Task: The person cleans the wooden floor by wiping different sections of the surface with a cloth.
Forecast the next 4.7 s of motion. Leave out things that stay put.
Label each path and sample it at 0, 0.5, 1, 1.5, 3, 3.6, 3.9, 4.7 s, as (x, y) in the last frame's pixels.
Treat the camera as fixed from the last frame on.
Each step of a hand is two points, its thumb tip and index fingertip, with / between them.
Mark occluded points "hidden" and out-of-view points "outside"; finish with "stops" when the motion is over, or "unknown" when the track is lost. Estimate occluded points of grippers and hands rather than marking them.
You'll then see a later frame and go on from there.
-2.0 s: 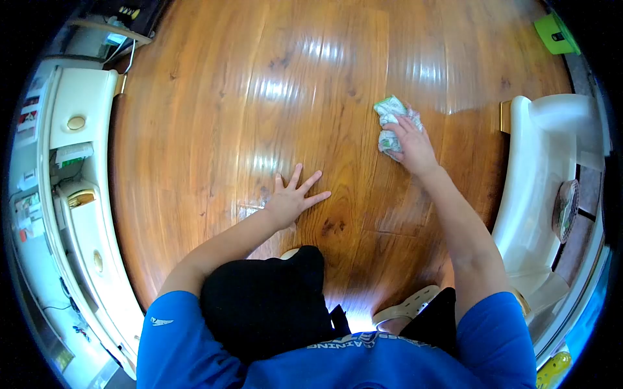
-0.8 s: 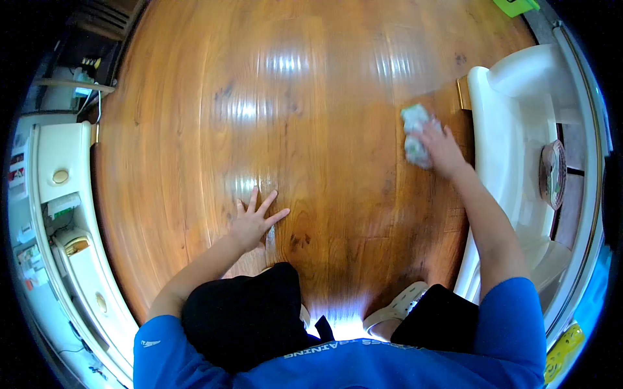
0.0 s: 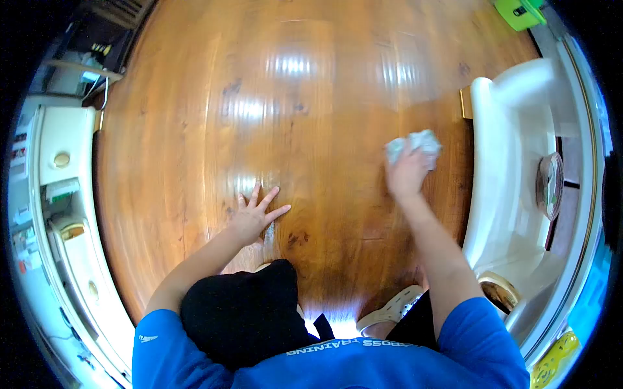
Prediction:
white and green cleaning cloth: (413, 150) (298, 218) (255, 243) (262, 139) (228, 127) (218, 224) (209, 126) (191, 140)
left hand: (259, 241)/(286, 205) (289, 234)/(296, 204) (268, 262)/(269, 243) (269, 152)/(262, 128) (237, 136)/(227, 118) (228, 230)/(211, 210) (220, 133)/(207, 118) (196, 142)/(182, 132)
right hand: (391, 153)/(410, 139) (344, 213)/(347, 186) (337, 241)/(346, 190) (339, 239)/(349, 187) (328, 239)/(350, 191) (327, 242)/(344, 190) (329, 243)/(348, 189) (323, 240)/(347, 186)

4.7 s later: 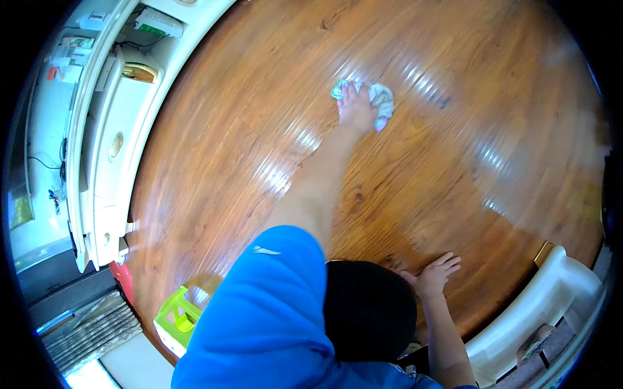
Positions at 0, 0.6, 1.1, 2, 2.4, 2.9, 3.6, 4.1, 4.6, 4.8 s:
white and green cleaning cloth: (367, 102) (236, 225) (350, 138) (388, 162) (221, 235) (324, 169) (317, 110) (225, 253) (276, 160) (223, 235)
left hand: (372, 109)/(364, 86) (244, 218)/(224, 218) (362, 163)/(360, 132) (390, 190)/(402, 167) (232, 231)/(209, 228) (339, 192)/(340, 161) (337, 127)/(327, 101) (229, 244)/(210, 253) (293, 179)/(282, 154) (240, 241)/(222, 227)

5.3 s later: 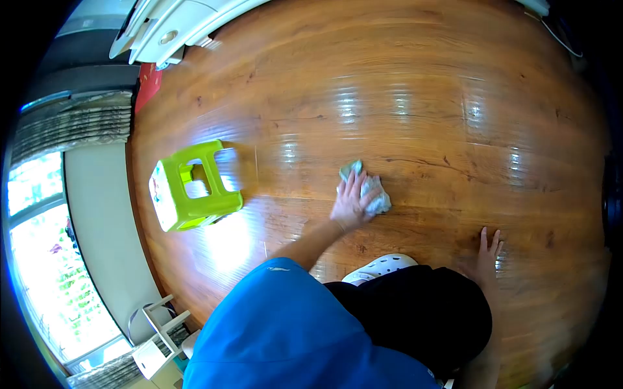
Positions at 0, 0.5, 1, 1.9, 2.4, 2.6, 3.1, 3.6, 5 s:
white and green cleaning cloth: (366, 190) (269, 195) (454, 186) (474, 192) (476, 191) (478, 192) (490, 211) (453, 267) (462, 292)
left hand: (372, 212)/(380, 187) (280, 194)/(253, 186) (455, 212)/(470, 190) (467, 216)/(487, 199) (466, 214)/(486, 197) (468, 214)/(487, 197) (466, 207)/(483, 193) (488, 199)/(504, 194) (507, 254)/(522, 254)

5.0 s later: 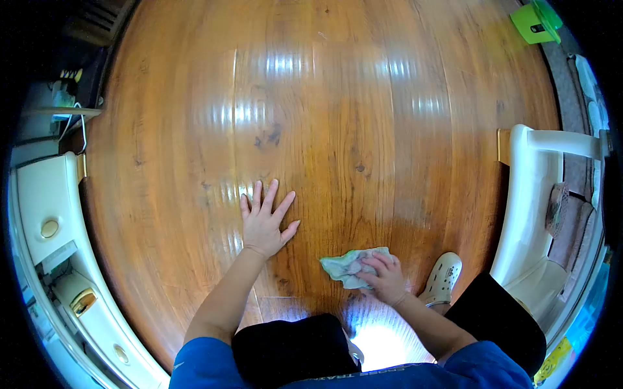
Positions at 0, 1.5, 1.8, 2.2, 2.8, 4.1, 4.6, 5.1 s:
white and green cleaning cloth: (354, 267) (415, 216) (433, 94) (440, 200) (479, 204) (374, 150) (318, 227) (287, 186)
left hand: (296, 222)/(293, 194) (294, 222)/(291, 193) (293, 222)/(290, 194) (292, 222)/(288, 194) (289, 221)/(286, 193) (293, 222)/(290, 194) (293, 230)/(288, 199) (263, 295)/(227, 275)
right hand: (364, 285)/(356, 269) (412, 227)/(423, 213) (431, 103)/(444, 91) (431, 213)/(448, 199) (462, 208)/(478, 203) (370, 177)/(374, 143) (316, 266)/(310, 241) (293, 225)/(283, 194)

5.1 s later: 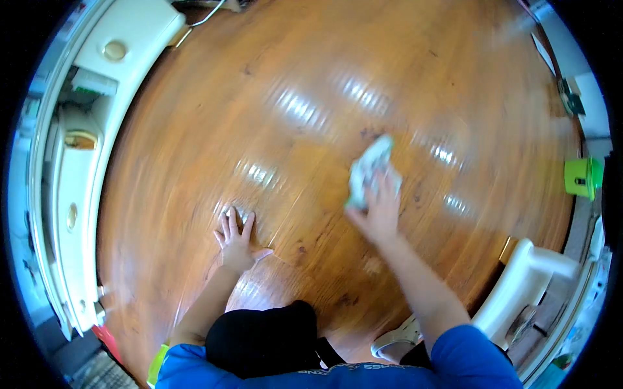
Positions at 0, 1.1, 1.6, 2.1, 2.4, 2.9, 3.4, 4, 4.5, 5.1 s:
white and green cleaning cloth: (372, 174) (299, 125) (323, 173) (234, 182) (299, 85) (299, 83) (300, 86) (301, 82) (155, 213) (194, 125)
left hand: (270, 254)/(251, 215) (273, 248)/(255, 218) (268, 246)/(255, 215) (270, 247)/(244, 215) (267, 249)/(241, 215) (208, 252)/(192, 235) (165, 302)/(161, 300) (185, 215)/(189, 212) (168, 227)/(154, 206) (203, 149)/(200, 128)
right hand: (352, 207)/(367, 177) (308, 150)/(303, 127) (325, 211)/(318, 186) (253, 192)/(239, 184) (302, 106)/(297, 83) (309, 117)/(298, 89) (307, 118)/(297, 90) (307, 112)/(303, 88) (174, 232)/(157, 218) (231, 194)/(224, 168)

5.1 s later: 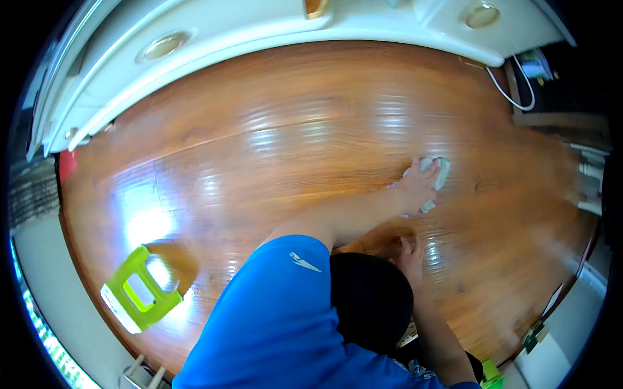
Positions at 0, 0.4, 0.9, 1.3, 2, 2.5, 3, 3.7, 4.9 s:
white and green cleaning cloth: (428, 182) (228, 199) (374, 143) (188, 92) (393, 133) (270, 60) (443, 58) (387, 128) (385, 144)
left hand: (415, 212)/(429, 192) (245, 227)/(226, 198) (367, 169)/(378, 139) (210, 79)/(177, 93) (382, 164)/(401, 145) (279, 63)/(254, 57) (449, 62)/(442, 47) (372, 155)/(394, 140) (372, 174)/(395, 153)
right hand: (392, 260)/(405, 237) (355, 240)/(395, 199) (356, 242)/(396, 199) (353, 240)/(396, 200) (353, 239)/(396, 200) (426, 166)/(455, 161) (424, 170)/(453, 164) (428, 168)/(455, 163) (441, 144)/(445, 138)

